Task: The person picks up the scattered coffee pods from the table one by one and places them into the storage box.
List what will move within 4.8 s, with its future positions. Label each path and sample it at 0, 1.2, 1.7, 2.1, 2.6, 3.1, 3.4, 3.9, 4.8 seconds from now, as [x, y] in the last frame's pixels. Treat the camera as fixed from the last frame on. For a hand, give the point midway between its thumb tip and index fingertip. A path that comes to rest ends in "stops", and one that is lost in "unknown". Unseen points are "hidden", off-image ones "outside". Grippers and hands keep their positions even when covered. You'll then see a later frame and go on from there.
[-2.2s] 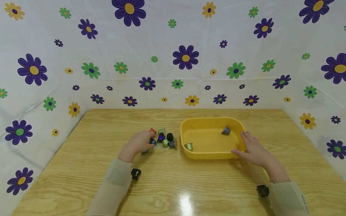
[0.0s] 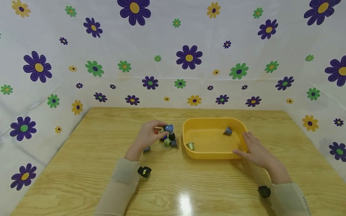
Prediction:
metallic blue coffee pod: [169, 128] [192, 134] [201, 137] [206, 140] [207, 142] [207, 145] [206, 146] stops
left hand: [163, 128] [186, 133] [194, 136] [198, 138] [200, 141] [201, 143] [200, 144] stops

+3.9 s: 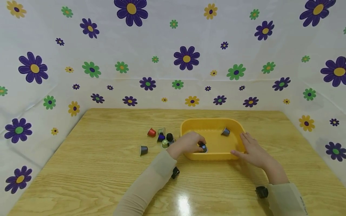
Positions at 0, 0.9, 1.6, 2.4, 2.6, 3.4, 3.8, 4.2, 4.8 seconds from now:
left hand: [197, 145] [196, 147] [196, 147] [197, 146] [198, 145] [193, 135] [182, 133] [174, 134] [171, 139]

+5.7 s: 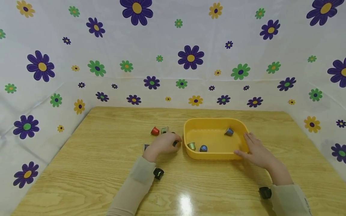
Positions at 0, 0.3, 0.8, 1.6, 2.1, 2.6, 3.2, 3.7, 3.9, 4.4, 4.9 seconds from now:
dark gray coffee pod: [176, 143] [176, 146] [176, 148] [174, 135] [180, 131] [189, 128] [198, 130] [200, 131] [200, 133] [198, 136] hidden
left hand: [175, 142] [173, 146] [174, 148] [172, 134] [177, 130] [185, 128] [194, 129] [196, 130] [196, 132] [195, 133] [194, 135]

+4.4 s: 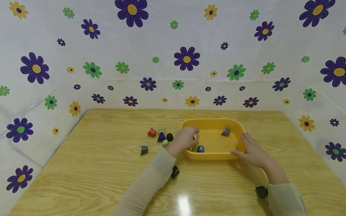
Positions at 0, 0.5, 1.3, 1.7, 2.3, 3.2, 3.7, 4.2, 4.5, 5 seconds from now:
left hand: [192, 134] [191, 135] [191, 137] [190, 136] [190, 137] [190, 137] [191, 137] [193, 131] [188, 130] [177, 129]

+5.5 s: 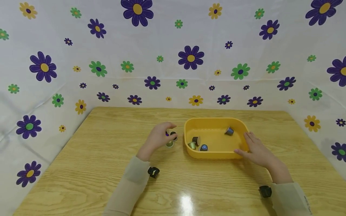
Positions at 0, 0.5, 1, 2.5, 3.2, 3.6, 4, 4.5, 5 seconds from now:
metallic light green coffee pod: [170, 144] [170, 144] [170, 144] [169, 146] [170, 143] [169, 135] [168, 129] [169, 128] [175, 128]
left hand: [172, 129] [170, 133] [168, 137] [166, 144] [167, 140] [166, 134] [165, 128] [166, 127] [172, 128]

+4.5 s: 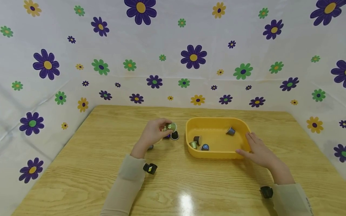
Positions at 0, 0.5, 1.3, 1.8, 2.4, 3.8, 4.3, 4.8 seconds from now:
metallic light green coffee pod: [171, 127] [177, 127] [190, 128] [196, 129] [204, 132] [223, 139] [223, 143] [221, 146]
left hand: [168, 126] [173, 127] [186, 127] [192, 128] [199, 131] [217, 138] [217, 141] [216, 144]

